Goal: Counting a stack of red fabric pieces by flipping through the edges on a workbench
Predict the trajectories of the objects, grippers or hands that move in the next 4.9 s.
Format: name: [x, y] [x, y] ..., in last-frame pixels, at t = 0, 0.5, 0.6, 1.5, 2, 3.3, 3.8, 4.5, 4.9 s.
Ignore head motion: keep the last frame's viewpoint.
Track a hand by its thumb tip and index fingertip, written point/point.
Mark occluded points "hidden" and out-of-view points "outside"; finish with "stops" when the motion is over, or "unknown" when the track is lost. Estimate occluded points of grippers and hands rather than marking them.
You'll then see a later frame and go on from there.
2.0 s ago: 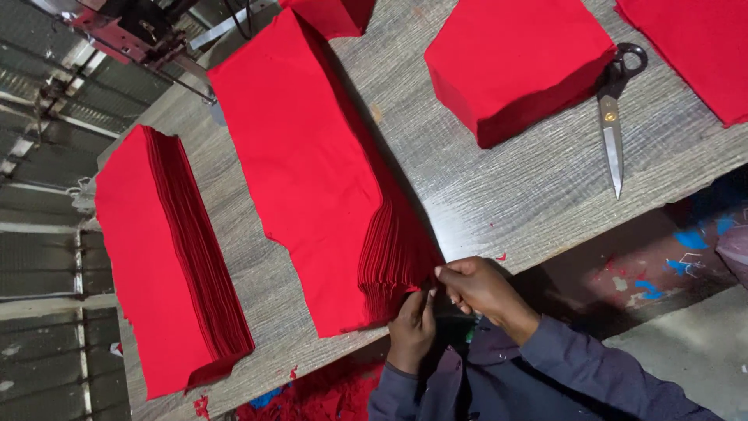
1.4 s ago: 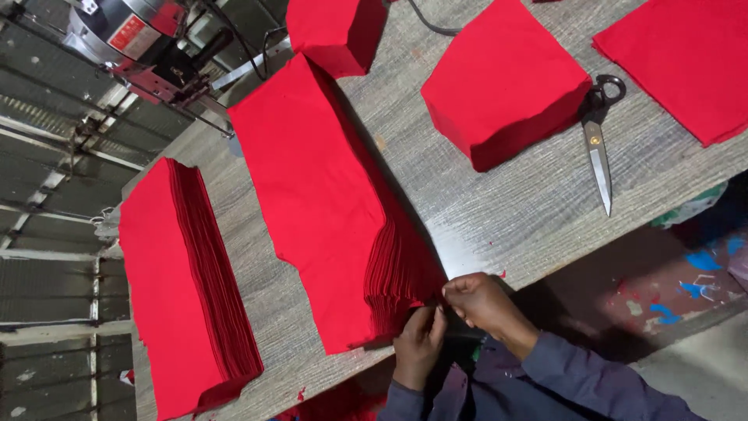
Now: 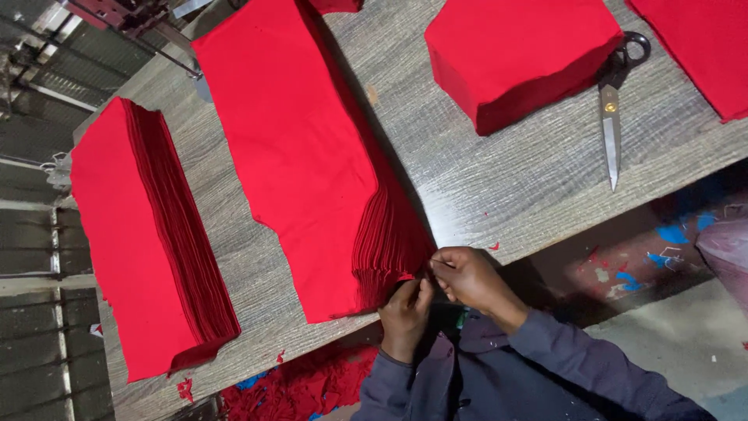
long notched stack of red fabric pieces: [311, 161] [309, 162] [312, 161] [307, 159] [310, 160] [308, 164] [312, 185] stops
right hand: [432, 262]/[436, 278] [434, 265]/[438, 278] [435, 275]/[445, 284] [454, 267]/[438, 266] [437, 259]/[444, 276] [431, 285]/[442, 298] [450, 276]/[433, 265] [425, 264]/[421, 266] [433, 259]/[429, 259]

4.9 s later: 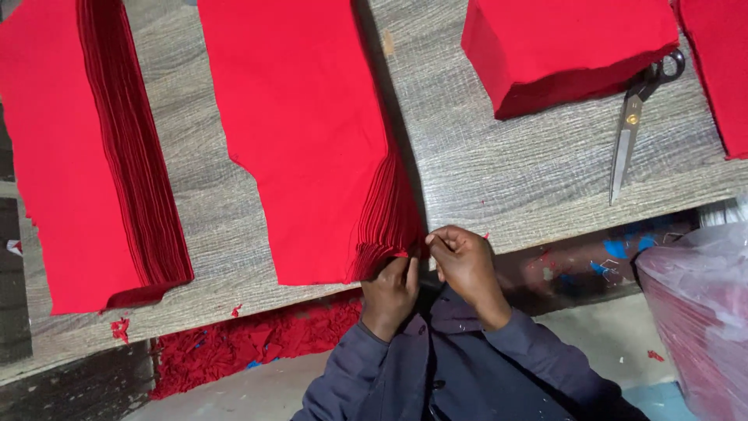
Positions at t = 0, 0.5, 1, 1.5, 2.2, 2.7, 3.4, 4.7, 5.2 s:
long notched stack of red fabric pieces: [310, 134] [314, 128] [312, 134] [312, 134] [318, 127] [319, 123] [328, 122] [342, 121] [342, 127]
left hand: [412, 255]/[413, 266] [414, 259]/[414, 268] [409, 271]/[414, 260] [413, 261]/[416, 265] [412, 260]/[418, 268] [416, 261]/[418, 272] [432, 260]/[422, 266] [429, 240]/[428, 249] [431, 244]/[435, 228]
right hand: [431, 241]/[426, 241] [422, 246]/[420, 248] [437, 267]/[420, 249] [448, 254]/[433, 246] [429, 249]/[425, 251] [428, 248]/[423, 249] [458, 255]/[439, 244] [433, 233]/[427, 241] [451, 245]/[435, 233]

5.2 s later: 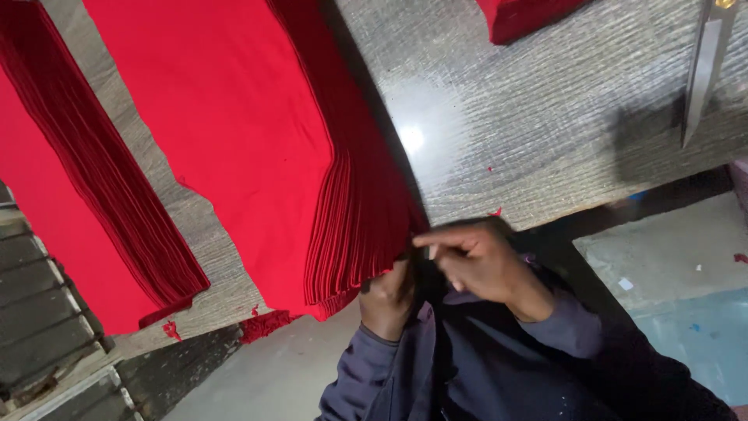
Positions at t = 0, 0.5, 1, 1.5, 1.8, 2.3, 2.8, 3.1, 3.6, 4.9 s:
left hand: [414, 259]/[414, 240] [421, 249]/[413, 249] [425, 250]/[417, 265] [412, 243]/[399, 237] [412, 247]/[396, 241] [424, 264]/[419, 248] [422, 243]/[416, 236] [415, 244]/[407, 240] [415, 246]/[412, 249] [420, 239]/[415, 238]
right hand: [438, 256]/[416, 243] [445, 247]/[429, 241] [447, 242]/[431, 237] [422, 238]/[411, 241] [420, 241]/[410, 244] [421, 261]/[408, 251] [448, 254]/[425, 226] [427, 240]/[415, 234] [418, 234]/[414, 247] [445, 245]/[429, 229]

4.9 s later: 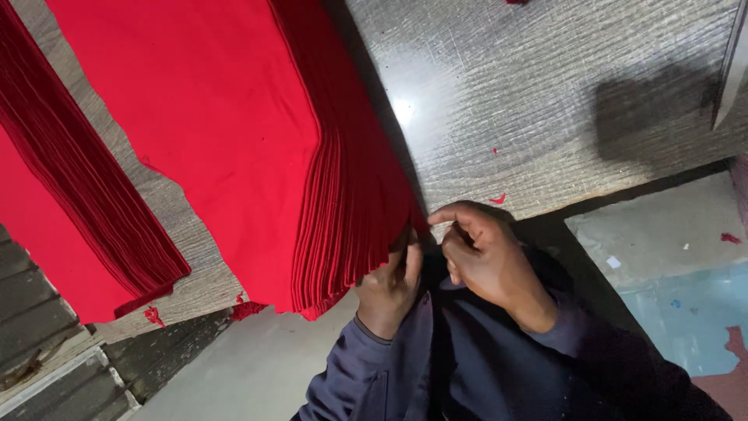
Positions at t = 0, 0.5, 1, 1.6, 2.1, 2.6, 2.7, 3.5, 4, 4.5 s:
long notched stack of red fabric pieces: [243, 129] [245, 129] [244, 135] [242, 128] [238, 130] [240, 141] [241, 145] [248, 131] [247, 139] [246, 139]
left hand: [419, 234]/[414, 233] [410, 249]/[401, 243] [415, 242]/[407, 244] [405, 249]/[395, 263] [404, 250]/[395, 260] [409, 261]/[407, 244] [410, 262]/[407, 254] [421, 243]/[414, 247] [413, 247]/[410, 261] [418, 239]/[407, 240]
right hand: [447, 240]/[430, 222] [421, 228]/[414, 232] [422, 224]/[415, 240] [420, 235]/[413, 233] [419, 228]/[408, 233] [425, 264]/[404, 246] [447, 255]/[424, 233] [422, 235]/[415, 233] [420, 231]/[416, 243] [426, 222]/[415, 236]

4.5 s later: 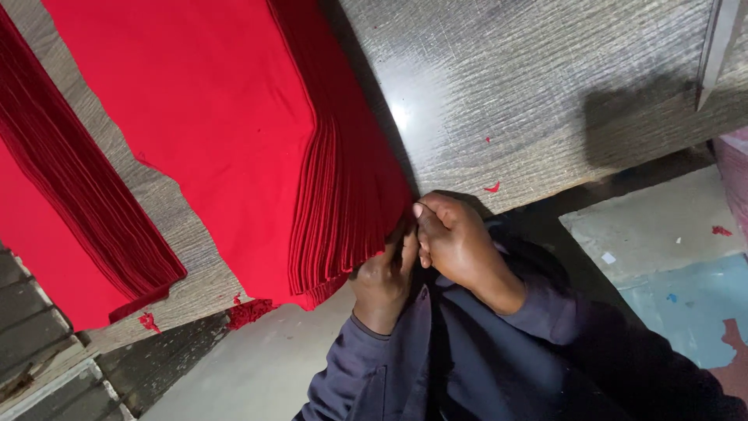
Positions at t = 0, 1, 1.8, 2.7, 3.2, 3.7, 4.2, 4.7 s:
long notched stack of red fabric pieces: [240, 126] [243, 133] [254, 121] [249, 132] [226, 103] [213, 103] [193, 108] [166, 118]
left hand: [414, 222]/[403, 224] [412, 253]/[406, 249] [417, 240]/[417, 240] [405, 304]/[395, 250] [299, 390]/[265, 390] [332, 253]/[230, 226] [312, 250]/[161, 239] [298, 261]/[146, 240]
right hand: [421, 206]/[411, 221] [448, 247]/[425, 220] [422, 221]/[414, 232] [457, 234]/[424, 210] [378, 250]/[364, 221] [362, 254]/[354, 239] [346, 249]/[346, 240] [349, 244]/[358, 232]

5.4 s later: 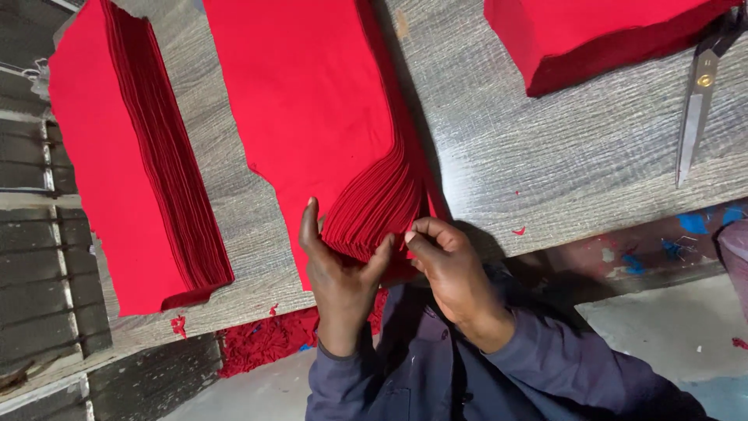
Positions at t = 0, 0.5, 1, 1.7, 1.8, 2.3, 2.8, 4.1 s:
long notched stack of red fabric pieces: [325, 126] [323, 130] [321, 121] [322, 119] [320, 117] [316, 121] [323, 119] [271, 121]
left hand: [388, 239]/[302, 197] [385, 244]/[310, 200] [382, 240]/[331, 203] [381, 240]/[332, 208] [381, 240]/[331, 208] [383, 243]/[332, 210] [382, 240]/[340, 209] [367, 246]/[296, 201]
right hand: [405, 234]/[404, 234] [424, 243]/[424, 242] [400, 229]/[398, 229] [395, 231]/[395, 226] [392, 232]/[391, 228] [439, 243]/[448, 240] [393, 231]/[395, 231] [393, 245]/[405, 244]

